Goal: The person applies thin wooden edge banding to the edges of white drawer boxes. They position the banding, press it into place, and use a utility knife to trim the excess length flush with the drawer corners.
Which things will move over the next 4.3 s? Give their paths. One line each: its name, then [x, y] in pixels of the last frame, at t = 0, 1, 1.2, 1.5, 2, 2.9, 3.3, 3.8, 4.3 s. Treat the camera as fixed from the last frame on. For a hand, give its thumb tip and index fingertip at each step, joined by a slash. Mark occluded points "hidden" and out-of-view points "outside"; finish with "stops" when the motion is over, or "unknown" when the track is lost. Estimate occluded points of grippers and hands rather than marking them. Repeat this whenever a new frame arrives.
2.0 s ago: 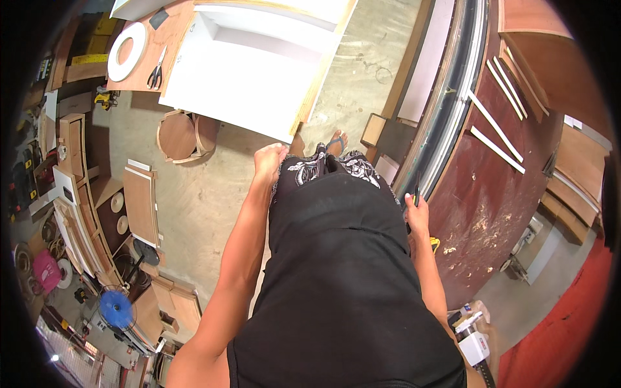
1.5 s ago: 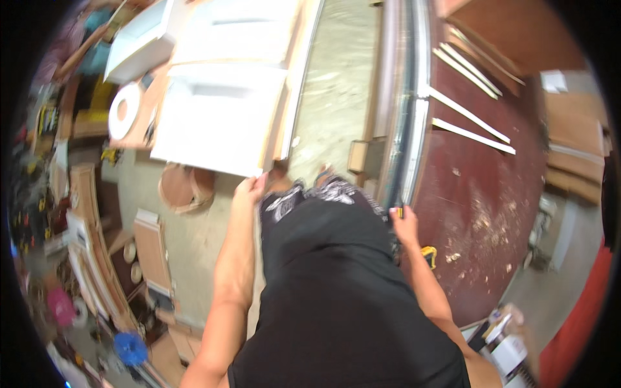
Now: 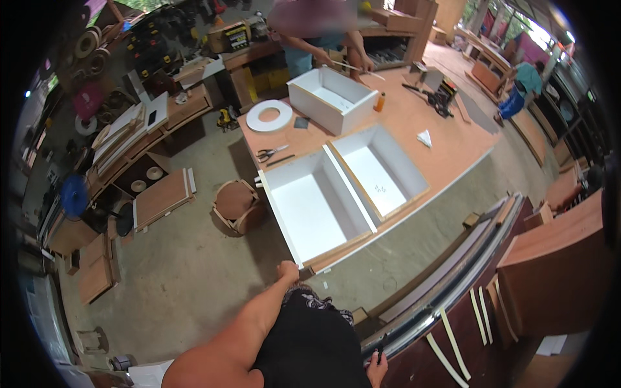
black utility knife: [379, 355] [381, 352] [384, 354] [408, 330] [469, 257] [527, 187] [534, 169] [539, 172] [557, 166]
left hand: [296, 264]/[294, 269] [307, 268]/[305, 270] [301, 268]/[300, 269] [299, 270]/[297, 271] [300, 202]/[294, 204] [508, 153]/[507, 152] [505, 140]/[503, 140] [522, 138]/[518, 137] [533, 142]/[531, 143]
right hand: [377, 352]/[373, 353] [376, 353]/[372, 356] [381, 351]/[377, 351] [406, 328]/[402, 326] [466, 256]/[463, 259] [529, 186]/[523, 190] [534, 169]/[531, 170] [539, 171]/[537, 173] [557, 166]/[556, 168]

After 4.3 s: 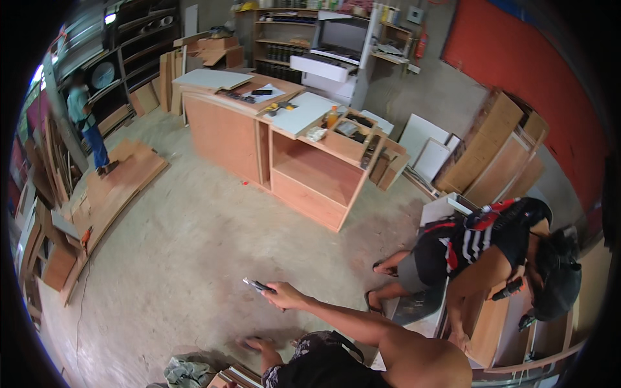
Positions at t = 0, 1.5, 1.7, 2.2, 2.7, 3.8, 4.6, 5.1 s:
black utility knife: [261, 286] [70, 318] [75, 347] hidden hidden hidden hidden hidden
left hand: [234, 379]/[237, 382] [93, 371]/[94, 375] [89, 375]/[94, 379] unknown
right hand: [265, 291]/[270, 295] [70, 315]/[73, 316] [76, 343]/[76, 346] unknown

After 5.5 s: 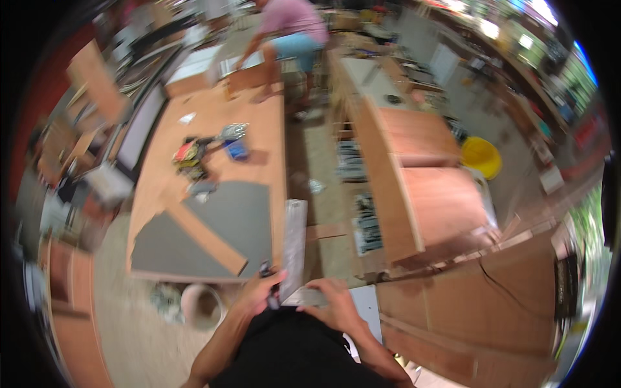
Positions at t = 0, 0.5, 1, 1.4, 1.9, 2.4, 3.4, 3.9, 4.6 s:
black utility knife: [270, 284] hidden hidden hidden hidden outside [98, 360] [87, 302] [80, 201]
metal try square: [293, 262] [252, 263] [287, 325] outside outside outside [95, 346] [82, 287] [82, 187]
left hand: [283, 271]/[282, 276] [232, 273]/[237, 265] [247, 310]/[262, 315] [262, 355]/[275, 363] outside outside [96, 353]/[103, 356] [86, 299]/[92, 301] [81, 197]/[84, 201]
right hand: [301, 308]/[311, 286] [253, 296]/[259, 276] [250, 337]/[263, 331] outside outside outside [120, 374]/[114, 362] [90, 312]/[92, 306] [84, 207]/[88, 201]

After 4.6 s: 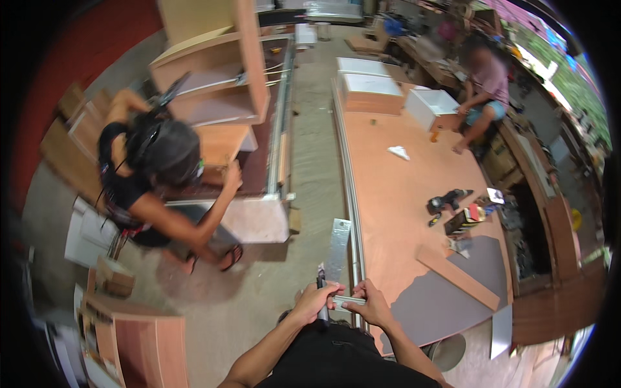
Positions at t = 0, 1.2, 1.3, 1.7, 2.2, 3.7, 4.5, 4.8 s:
black utility knife: [322, 291] [315, 73] [307, 67] [305, 45] [328, 38] [352, 67] [360, 82] [358, 76]
metal try square: [337, 264] [342, 78] [340, 74] [345, 68] [360, 54] [324, 57] [315, 50] [313, 48]
left hand: [333, 285]/[340, 290] [319, 83]/[320, 83] [310, 77]/[313, 77] [306, 51]/[306, 53] [327, 43]/[329, 45] [351, 67]/[355, 70] [360, 86]/[361, 89] [337, 63]/[337, 65]
right hand: [345, 304]/[356, 290] [345, 84]/[343, 85] [342, 79]/[340, 81] [344, 70]/[343, 72] [353, 55]/[352, 56] [320, 53]/[320, 54] [316, 43]/[316, 42] [315, 42]/[314, 41]

